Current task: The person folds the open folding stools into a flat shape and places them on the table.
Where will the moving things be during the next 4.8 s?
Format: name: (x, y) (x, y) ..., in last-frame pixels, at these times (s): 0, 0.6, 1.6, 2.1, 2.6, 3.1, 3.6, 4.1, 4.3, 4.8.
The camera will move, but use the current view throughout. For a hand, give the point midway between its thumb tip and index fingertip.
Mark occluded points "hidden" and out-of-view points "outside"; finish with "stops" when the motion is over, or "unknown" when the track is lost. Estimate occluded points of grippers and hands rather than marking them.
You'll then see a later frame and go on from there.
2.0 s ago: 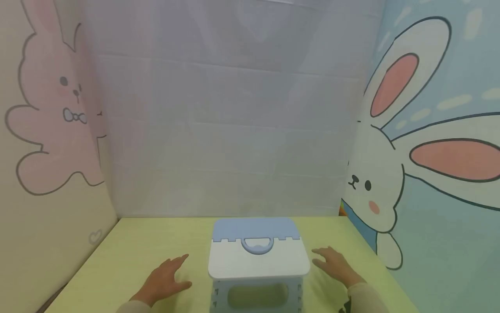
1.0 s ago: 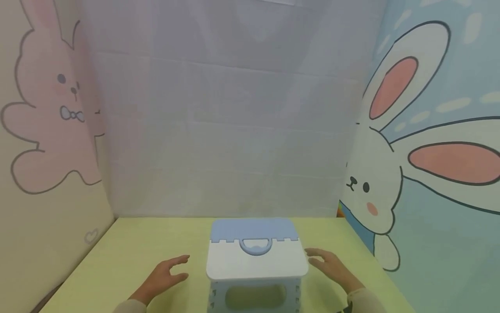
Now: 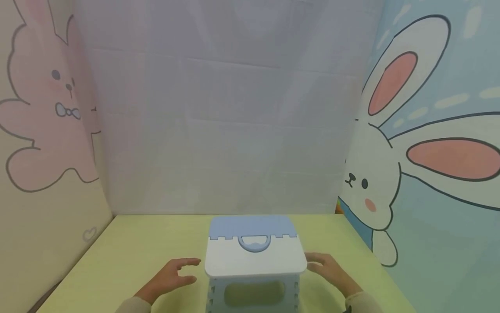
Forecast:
left hand: (197, 271) (202, 273) (207, 268) (209, 270) (213, 272) (214, 270) (216, 268) (218, 270) stops

